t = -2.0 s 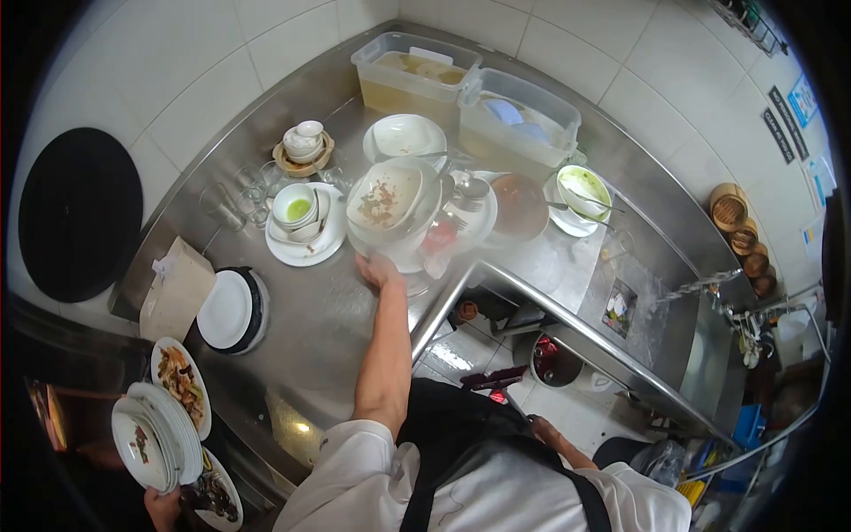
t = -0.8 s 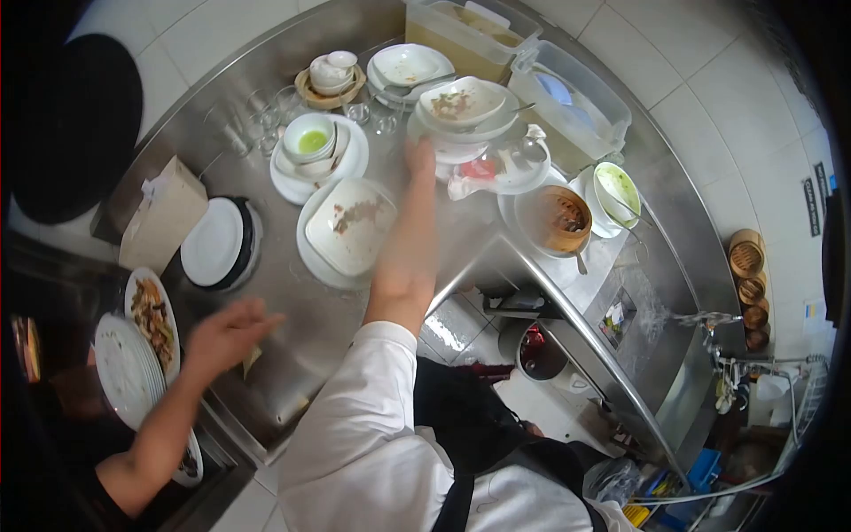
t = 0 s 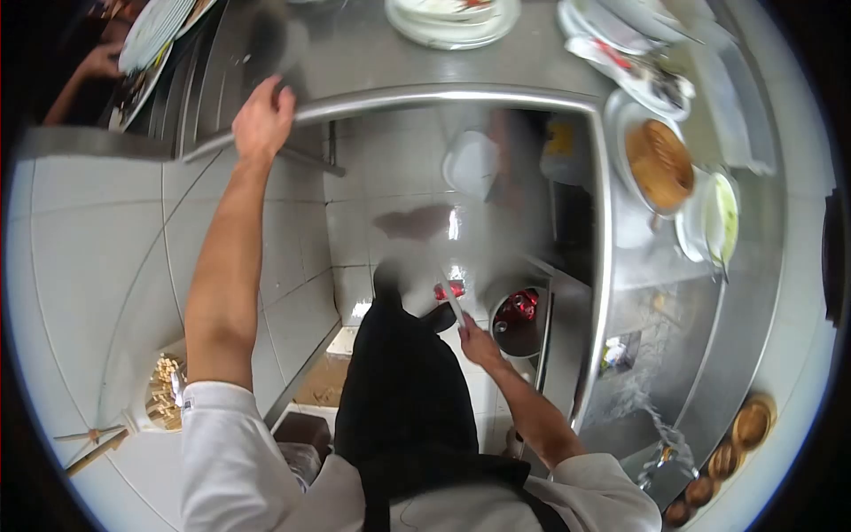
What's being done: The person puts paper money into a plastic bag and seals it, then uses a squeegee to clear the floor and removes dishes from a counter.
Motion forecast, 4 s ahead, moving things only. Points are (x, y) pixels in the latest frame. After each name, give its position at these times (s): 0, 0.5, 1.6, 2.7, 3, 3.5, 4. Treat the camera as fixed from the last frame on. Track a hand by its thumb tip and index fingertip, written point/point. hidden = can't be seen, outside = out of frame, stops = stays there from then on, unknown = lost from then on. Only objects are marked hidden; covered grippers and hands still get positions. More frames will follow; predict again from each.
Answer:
dark red floor squeegee with white handle: (431, 258) (413, 251) hidden (374, 350) (402, 305) (368, 396) (329, 365)
crushed red can: (449, 290) (449, 290) (449, 290) (449, 290) (449, 290) (391, 399) (410, 392)
left hand: (287, 92)/(277, 81) (288, 94)/(282, 89) (285, 96)/(281, 89) (344, 477)/(323, 469) (324, 471)/(311, 461) (207, 526)/(190, 531) outside
right hand: (461, 328)/(466, 312) (426, 308)/(430, 296) (405, 174)/(404, 170) (402, 393)/(403, 379) (419, 358)/(423, 350) (383, 439)/(383, 428) (390, 413)/(382, 401)

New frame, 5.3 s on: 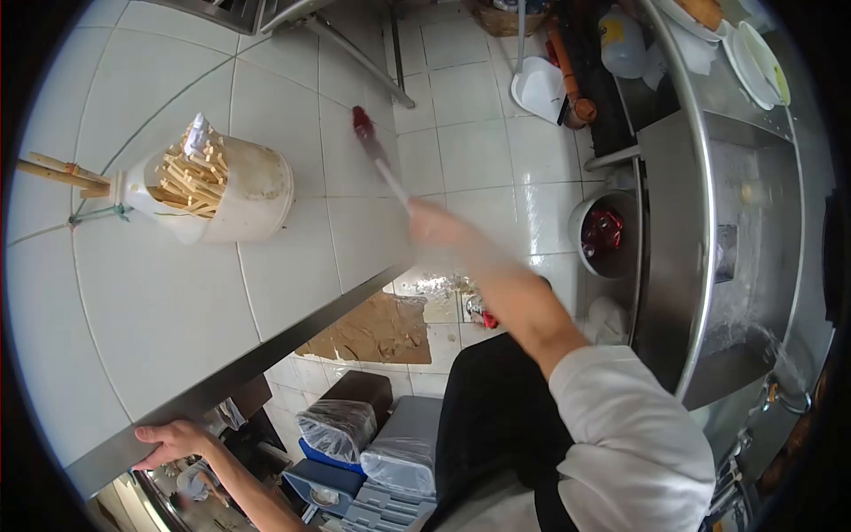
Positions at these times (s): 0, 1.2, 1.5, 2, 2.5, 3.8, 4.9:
dark red floor squeegee with white handle: (382, 162) (487, 293) (495, 291) (470, 313) (444, 324) (449, 379) (415, 404)
crushed red can: (488, 318) (488, 318) (486, 311) (475, 361) hidden (453, 400) (453, 400)
left hand: (133, 426)/(128, 456) (140, 425)/(134, 461) (137, 421)/(131, 459) (133, 431)/(134, 466) (143, 404)/(130, 414) (158, 420)/(142, 440) (417, 445)/(389, 435)
right hand: (411, 205)/(409, 215) (521, 335)/(523, 324) (492, 345)/(497, 338) (475, 369)/(478, 367) (460, 372)/(459, 363) (447, 420)/(446, 423) (456, 429)/(461, 425)

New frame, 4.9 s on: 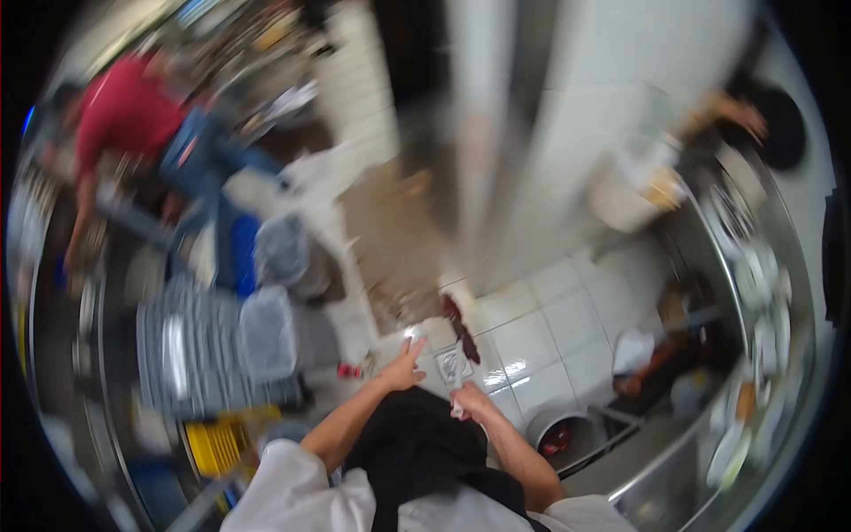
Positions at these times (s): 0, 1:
dark red floor squeegee with white handle: (460, 348) (318, 300)
left hand: (422, 365)/(420, 335) (285, 374)/(283, 376)
right hand: (452, 392)/(452, 395) (331, 298)/(334, 302)

